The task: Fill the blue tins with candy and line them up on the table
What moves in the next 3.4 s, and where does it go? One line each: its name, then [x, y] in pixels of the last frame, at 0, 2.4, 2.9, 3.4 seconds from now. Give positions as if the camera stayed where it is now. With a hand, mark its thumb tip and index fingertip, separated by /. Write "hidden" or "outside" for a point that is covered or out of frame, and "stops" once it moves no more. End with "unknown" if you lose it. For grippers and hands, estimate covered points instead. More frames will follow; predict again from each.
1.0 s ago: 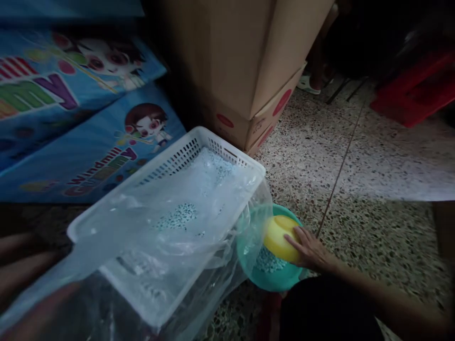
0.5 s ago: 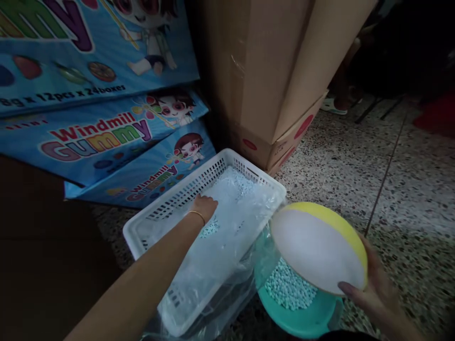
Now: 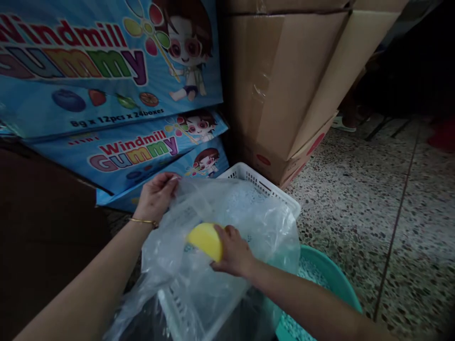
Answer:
yellow plastic bowl: [207, 241] [325, 288] [238, 250] [230, 243]
large clear plastic bag: [213, 256] hidden hidden [203, 265]
right hand: [214, 267]/[218, 225] [345, 327]/[332, 292] [258, 288]/[251, 233] [238, 261]/[228, 231]

